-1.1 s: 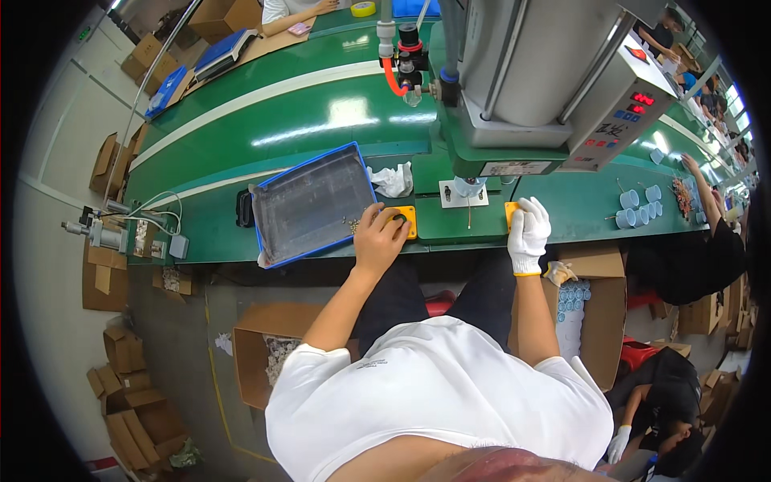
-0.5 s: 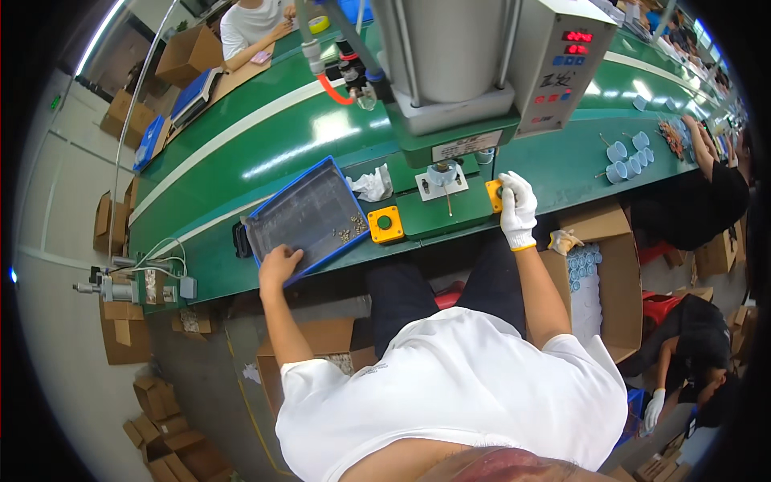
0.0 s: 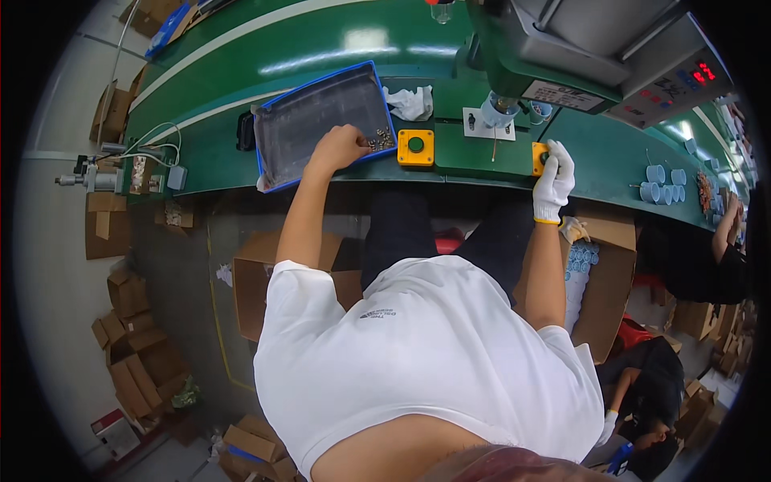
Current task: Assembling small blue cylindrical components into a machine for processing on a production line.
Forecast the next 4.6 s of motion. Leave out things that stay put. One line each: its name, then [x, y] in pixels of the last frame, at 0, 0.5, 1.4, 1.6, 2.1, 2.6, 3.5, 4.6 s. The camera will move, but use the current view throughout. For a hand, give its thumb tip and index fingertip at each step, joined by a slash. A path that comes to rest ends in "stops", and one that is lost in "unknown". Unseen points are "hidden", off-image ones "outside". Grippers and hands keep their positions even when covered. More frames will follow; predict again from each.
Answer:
light blue plastic cup with wire: [540, 112] [540, 112] hidden hidden [517, 114] [509, 115] [499, 110] [502, 115]
left hand: [367, 150]/[358, 146] [360, 146]/[357, 137] [339, 142]/[336, 140] [351, 140]/[348, 140] [344, 140]/[341, 139] [344, 142]/[340, 140] [340, 139]/[338, 137] [407, 160]/[412, 151]
right hand: [553, 156]/[553, 143] [489, 114]/[510, 99] [539, 124]/[533, 111] [538, 120]/[539, 112] [490, 122]/[517, 96] [482, 114]/[511, 95] [478, 122]/[504, 102] [540, 159]/[544, 161]

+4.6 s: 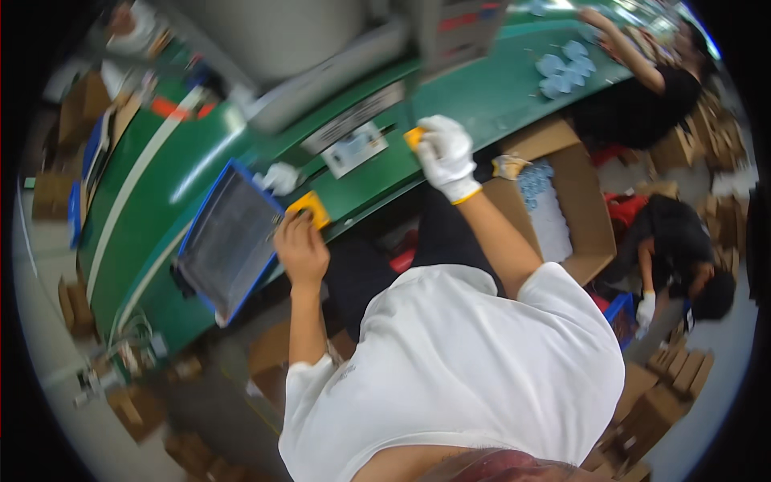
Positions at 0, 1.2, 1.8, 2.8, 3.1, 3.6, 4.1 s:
left hand: [312, 226]/[309, 217] [312, 186]/[307, 184] [340, 129]/[331, 115] [309, 212]/[300, 213] [291, 209]/[282, 205] [264, 236]/[263, 232] [254, 238]/[250, 235]
right hand: [422, 143]/[428, 141] [430, 145]/[433, 129] [429, 146]/[428, 134] [418, 146]/[419, 137] [441, 136]/[438, 119] [438, 134]/[437, 117] [404, 135]/[412, 106]

